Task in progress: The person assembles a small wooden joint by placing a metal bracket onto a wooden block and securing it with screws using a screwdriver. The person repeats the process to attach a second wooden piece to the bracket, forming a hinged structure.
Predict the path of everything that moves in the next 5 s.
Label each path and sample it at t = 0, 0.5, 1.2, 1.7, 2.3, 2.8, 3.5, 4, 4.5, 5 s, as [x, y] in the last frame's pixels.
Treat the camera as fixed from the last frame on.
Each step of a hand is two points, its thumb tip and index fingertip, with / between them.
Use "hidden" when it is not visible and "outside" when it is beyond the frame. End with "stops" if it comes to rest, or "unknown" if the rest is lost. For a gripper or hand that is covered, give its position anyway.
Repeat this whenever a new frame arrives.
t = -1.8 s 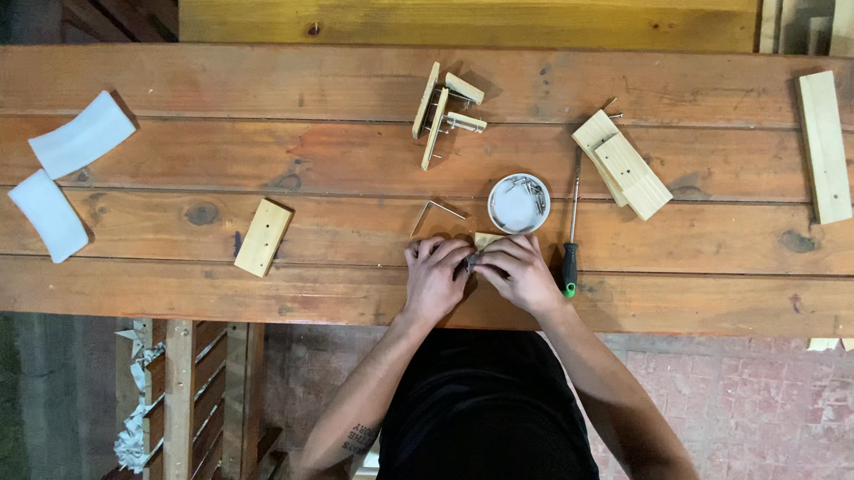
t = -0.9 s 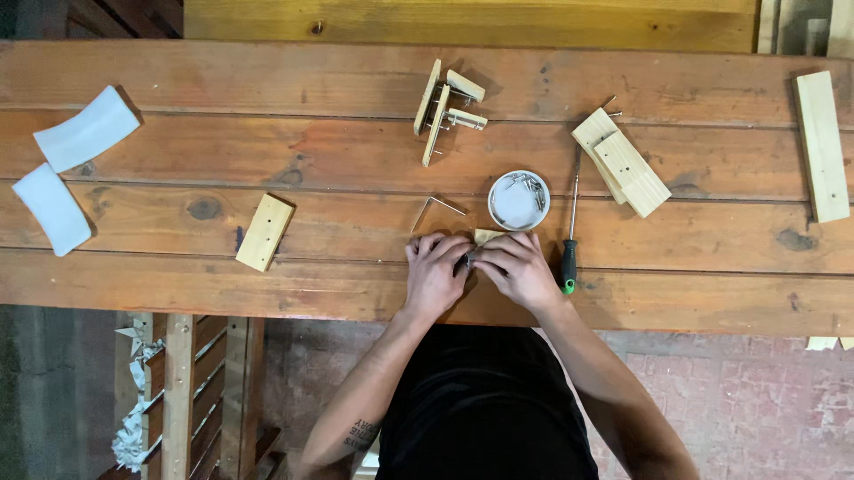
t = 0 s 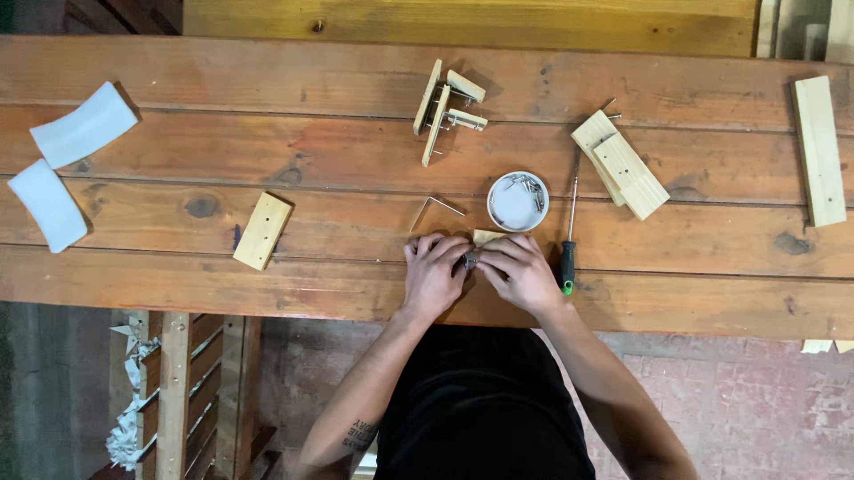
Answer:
screwdriver with black and green handle: [568, 251] [568, 251] [568, 251] [568, 251] [568, 251] [568, 251] [568, 251] [568, 251] [615, 251] [582, 255]
right hand: [478, 264]/[477, 261] [477, 264]/[477, 263] [476, 265]/[477, 262] [476, 264]/[478, 263] [475, 265]/[477, 260] [477, 264]/[481, 262] [476, 262]/[479, 262] [499, 278]/[501, 266] [579, 269]/[607, 259] [553, 280]/[572, 261]

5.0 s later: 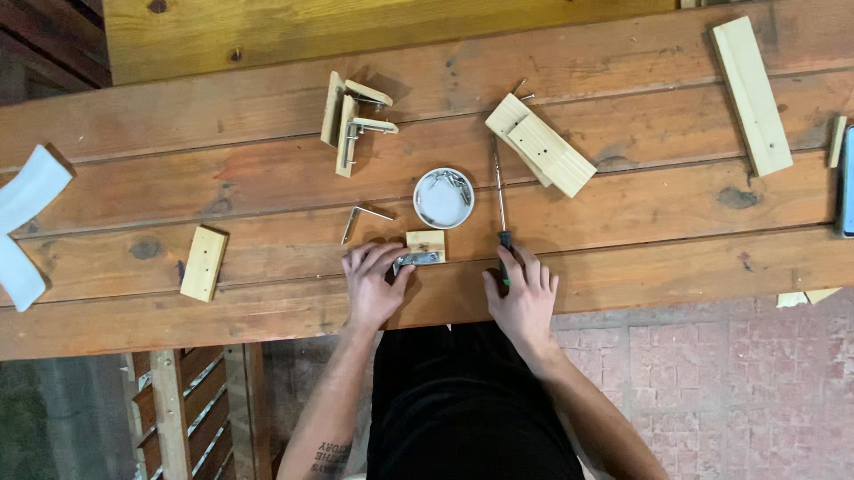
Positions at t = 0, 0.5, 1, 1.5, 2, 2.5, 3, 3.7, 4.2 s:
screwdriver with black and green handle: [506, 243] [455, 267] [437, 288] [426, 287] [400, 297] [391, 296] [408, 288] [402, 298] [404, 295]
small metal screw: [415, 259] [415, 259] [398, 264] [393, 266] [382, 269] [379, 269] [387, 272] stops
right hand: [486, 271]/[499, 249] [430, 307]/[439, 279] [451, 317]/[464, 282] [452, 305]/[449, 278] [426, 323]/[410, 294] [408, 313]/[397, 296] [432, 302]/[426, 284] [409, 311]/[412, 297] [439, 312]/[423, 294]

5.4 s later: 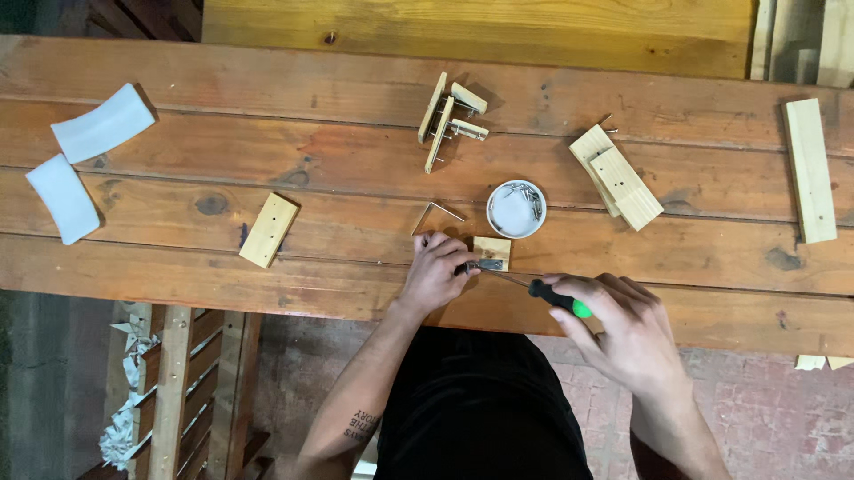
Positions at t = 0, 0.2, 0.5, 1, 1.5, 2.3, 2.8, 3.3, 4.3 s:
screwdriver with black and green handle: [543, 291] [538, 291] [538, 295] [550, 287] [546, 295] [550, 303] [543, 300] [556, 295] [574, 259]
right hand: [553, 310]/[551, 290] [541, 311]/[547, 288] [535, 311]/[556, 291] [550, 297]/[599, 305] [564, 313]/[550, 294] [553, 313]/[561, 297] [555, 319]/[553, 297] [565, 304]/[582, 286] [558, 291]/[551, 281]

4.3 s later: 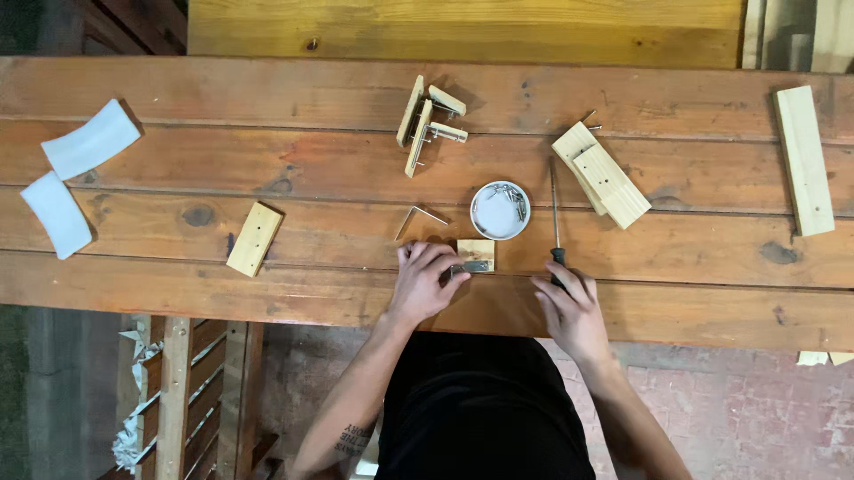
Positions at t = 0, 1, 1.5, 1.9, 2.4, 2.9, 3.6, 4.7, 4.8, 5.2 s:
screwdriver with black and green handle: [558, 259] [551, 251] [551, 251] [568, 230] [587, 234] [607, 237] stops
small wooden block: [476, 253] [477, 249] [477, 249] [475, 252] [479, 252] [479, 252] [479, 252] [504, 265] [510, 264] [505, 254]
metal angle bracket: [468, 267] [474, 263] [471, 259] [477, 258] [481, 255] [468, 264] [468, 264] [488, 278] [487, 275] [479, 264]
wooden block with two holes: [600, 171] [600, 171] [600, 171] [600, 171] [575, 166] [498, 275] [473, 301] [457, 261] [464, 260] [464, 260]
left hand: [466, 274]/[463, 266] [468, 272]/[464, 269] [468, 277]/[465, 262] [469, 271]/[464, 261] [474, 270]/[467, 259] [461, 295]/[449, 253] [470, 324]/[455, 271] [447, 277]/[435, 239] [453, 280]/[443, 244] [451, 278]/[453, 260]
right hand: [543, 291]/[535, 281] [487, 282]/[485, 259] [504, 289]/[499, 265] [562, 251]/[559, 250] [594, 189]/[609, 183] [510, 286]/[516, 274] [479, 318]/[488, 306] [509, 289]/[511, 279] [512, 288]/[517, 276] [501, 276]/[499, 266]

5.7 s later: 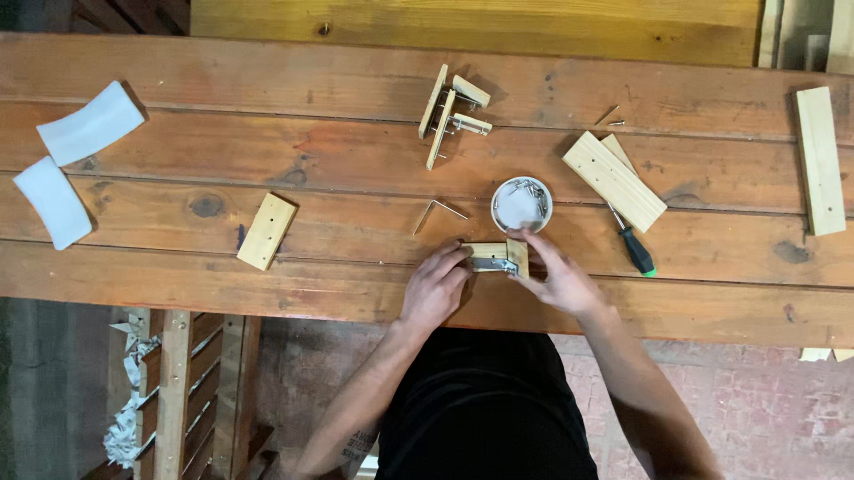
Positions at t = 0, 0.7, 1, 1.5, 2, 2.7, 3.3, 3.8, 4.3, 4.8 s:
left hand: [471, 269]/[472, 269] [469, 270]/[477, 267] [475, 276]/[483, 263] [482, 280]/[487, 264] [474, 277]/[481, 263] [457, 276]/[468, 251] [469, 271]/[474, 247] [470, 272]/[477, 268] [468, 270]/[477, 269] [476, 283]/[490, 260]
right hand: [508, 278]/[518, 231] [504, 280]/[516, 223] [503, 276]/[516, 217] [507, 280]/[518, 223] [499, 279]/[517, 228] [516, 280]/[544, 239] [508, 276]/[521, 232] stops

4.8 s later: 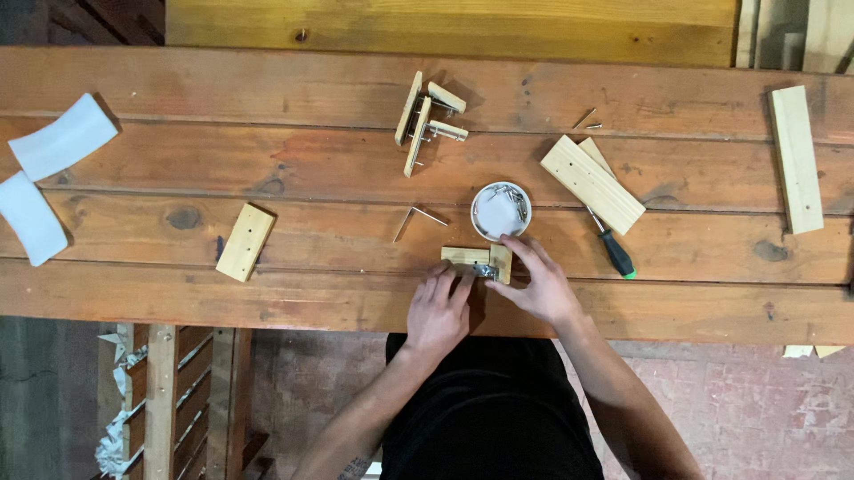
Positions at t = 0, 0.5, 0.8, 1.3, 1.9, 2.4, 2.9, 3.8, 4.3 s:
small metal screw: hidden hidden hidden hidden [514, 218] [474, 309] [475, 278] [475, 271] [478, 266]
right hand: [491, 282]/[503, 236] [527, 271]/[516, 237] [526, 226]/[526, 222] [515, 219]/[521, 218] [511, 225]/[511, 222] [482, 310]/[475, 312] [473, 288]/[469, 285] [478, 280]/[474, 275] [482, 276]/[476, 267]

